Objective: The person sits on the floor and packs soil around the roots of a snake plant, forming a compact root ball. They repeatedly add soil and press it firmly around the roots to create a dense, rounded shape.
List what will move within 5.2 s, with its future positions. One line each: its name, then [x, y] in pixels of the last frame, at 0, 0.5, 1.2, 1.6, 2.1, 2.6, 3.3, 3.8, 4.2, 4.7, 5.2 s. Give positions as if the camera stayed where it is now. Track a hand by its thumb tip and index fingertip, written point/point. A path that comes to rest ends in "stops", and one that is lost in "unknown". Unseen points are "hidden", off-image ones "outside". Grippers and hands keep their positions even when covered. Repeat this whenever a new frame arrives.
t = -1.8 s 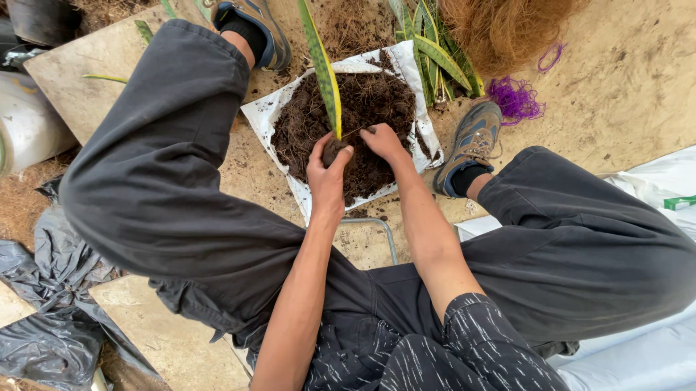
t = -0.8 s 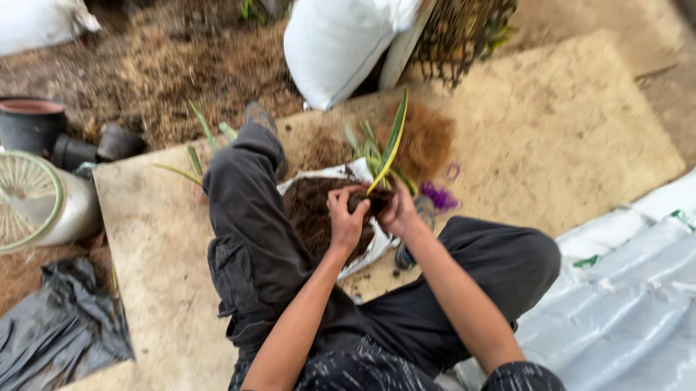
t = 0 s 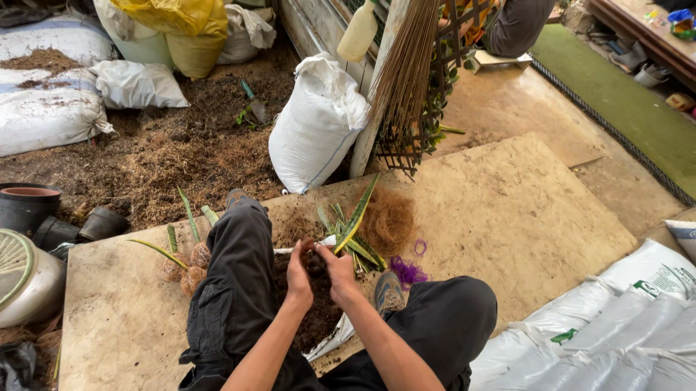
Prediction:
snake plant with soil root ball: [338, 249] [333, 255] [335, 252] [333, 235] [334, 252] [334, 250] [333, 250] [321, 250] [325, 251] [334, 244] [325, 242]
left hand: [296, 241]/[310, 238] [304, 238]/[323, 245] [295, 248]/[313, 251] [299, 232]/[326, 230] [298, 245]/[314, 249] [303, 242]/[333, 236] [299, 244]/[320, 243] [293, 247]/[313, 246] [295, 248]/[310, 250] [304, 246]/[321, 247] [291, 241]/[303, 250]
right hand: [318, 246]/[318, 246] [314, 253]/[313, 251] [314, 247]/[314, 253] [317, 235]/[314, 237] [311, 245]/[310, 252] [316, 252]/[318, 249] [321, 252]/[319, 246] [305, 262]/[309, 250] [312, 256]/[309, 249] [324, 246]/[317, 247] [323, 240]/[309, 237]

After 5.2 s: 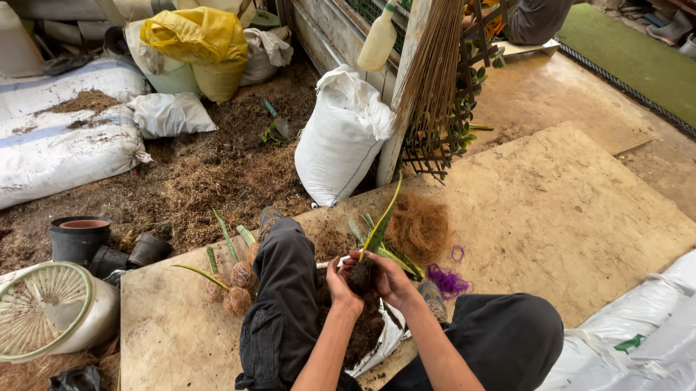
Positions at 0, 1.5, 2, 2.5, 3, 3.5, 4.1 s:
snake plant with soil root ball: [367, 256] [367, 260] [358, 258] [366, 261] [380, 264] [381, 262] [378, 255]
left hand: [336, 257]/[347, 264] [338, 262]/[355, 263] [329, 259]/[346, 256] [335, 259]/[355, 258] [338, 263]/[358, 262] [346, 257]/[364, 256] [340, 255]/[362, 250]
right hand: [366, 256]/[353, 253] [365, 257]/[364, 254] [347, 271]/[354, 261] [357, 266]/[359, 258] [366, 259]/[363, 264] [367, 256]/[369, 255] [370, 254]/[365, 250]

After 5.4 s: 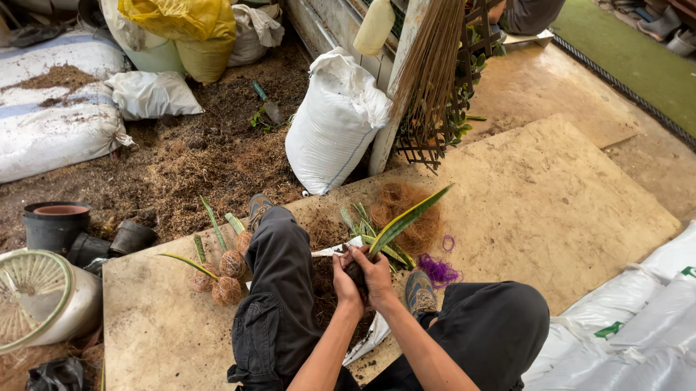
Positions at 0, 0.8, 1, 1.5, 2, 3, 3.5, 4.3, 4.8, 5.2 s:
snake plant with soil root ball: [370, 252] [335, 250] [319, 253] [298, 260] [313, 265] [323, 272] [323, 272] [326, 262] [329, 261] [334, 253]
left hand: [334, 257]/[357, 251] [346, 260]/[332, 252] [330, 259]/[317, 254] [307, 264]/[302, 261] [321, 269]/[317, 270] [330, 276]/[327, 278] [330, 277]/[327, 277] [333, 267]/[332, 267] [334, 264]/[334, 265] [346, 256]/[330, 251]
right hand: [355, 249]/[355, 255] [351, 253]/[349, 252] [344, 252]/[343, 249] [367, 294]/[377, 267] [344, 297]/[351, 279] [346, 311]/[352, 305] [348, 295]/[359, 305] [354, 298]/[362, 293] [353, 290]/[351, 286] [362, 261]/[353, 266]

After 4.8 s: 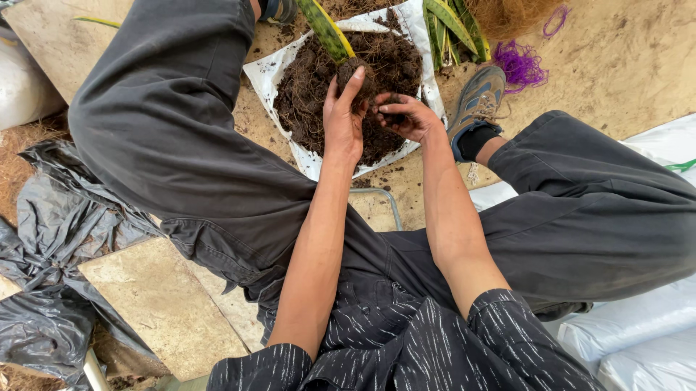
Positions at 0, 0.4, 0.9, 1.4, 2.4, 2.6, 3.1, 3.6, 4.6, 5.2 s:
snake plant with soil root ball: [349, 64] [360, 61] [424, 68] [374, 36] outside outside outside outside [456, 5] outside
left hand: [357, 75]/[355, 68] [379, 74]/[353, 50] [444, 90]/[417, 61] [410, 44]/[398, 31] [474, 38]/outside [461, 52]/outside outside outside outside outside
right hand: [377, 104]/[374, 95] [399, 65]/[383, 69] [455, 54]/[427, 54] [469, 20]/[444, 20] outside outside outside [425, 8]/outside [435, 12]/[427, 6] [433, 1]/outside

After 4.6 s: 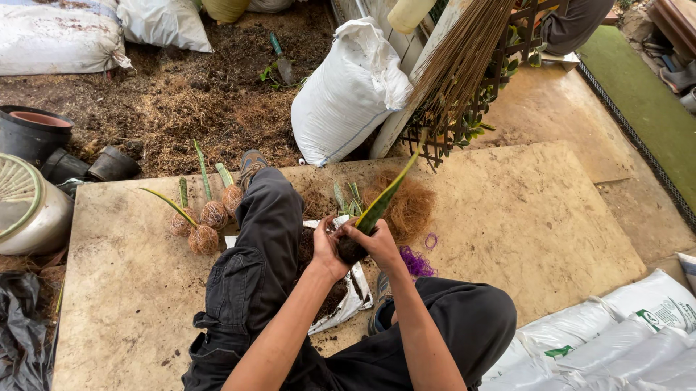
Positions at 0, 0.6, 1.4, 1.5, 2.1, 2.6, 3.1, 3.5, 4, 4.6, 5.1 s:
left hand: [328, 217]/[357, 218] [324, 217]/[348, 216] [320, 215]/[343, 217] [320, 218]/[348, 215] [319, 223]/[341, 220] [322, 224]/[339, 220] [323, 223]/[342, 219] [324, 220]/[344, 224] [323, 223]/[343, 223] [326, 222]/[345, 224] [318, 216]/[340, 218]
right hand: [347, 231]/[345, 230] [346, 226]/[339, 223] [349, 236]/[341, 220] [343, 239]/[340, 226] [333, 242]/[335, 228] [333, 250]/[334, 229] [338, 232]/[334, 228] [342, 224]/[340, 234] [337, 228]/[346, 233] [339, 231]/[339, 231] [349, 229]/[341, 219]

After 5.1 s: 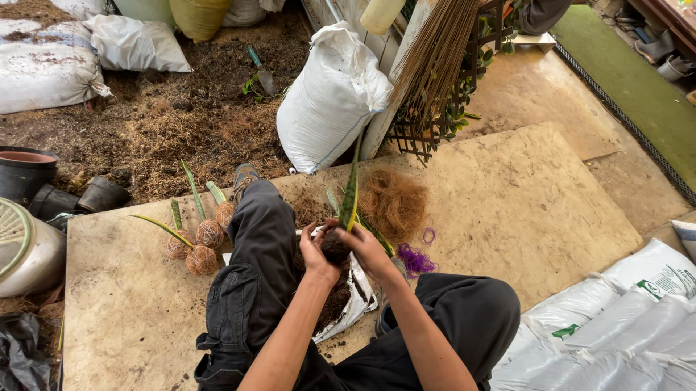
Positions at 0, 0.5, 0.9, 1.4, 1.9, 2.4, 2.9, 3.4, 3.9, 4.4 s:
snake plant with soil root ball: [341, 230] [353, 237] [352, 233] [354, 236] [355, 236] [357, 235] [356, 234] [361, 240] [364, 225] [328, 233]
left hand: [310, 224]/[332, 223] [306, 229]/[333, 224] [317, 221]/[329, 210] [314, 232]/[336, 228] [316, 226]/[334, 227] [319, 219]/[325, 219] [333, 223]/[335, 220] [320, 223]/[336, 221] [341, 223]/[356, 222] [328, 232]/[328, 235]
right hand: [340, 233]/[333, 225] [335, 227]/[336, 236] [341, 229]/[335, 225] [340, 226]/[338, 230] [343, 228]/[339, 228] [350, 224]/[342, 228] [347, 225]/[339, 226] [347, 228]/[347, 235] [367, 220]/[353, 210] [367, 209]/[345, 217]

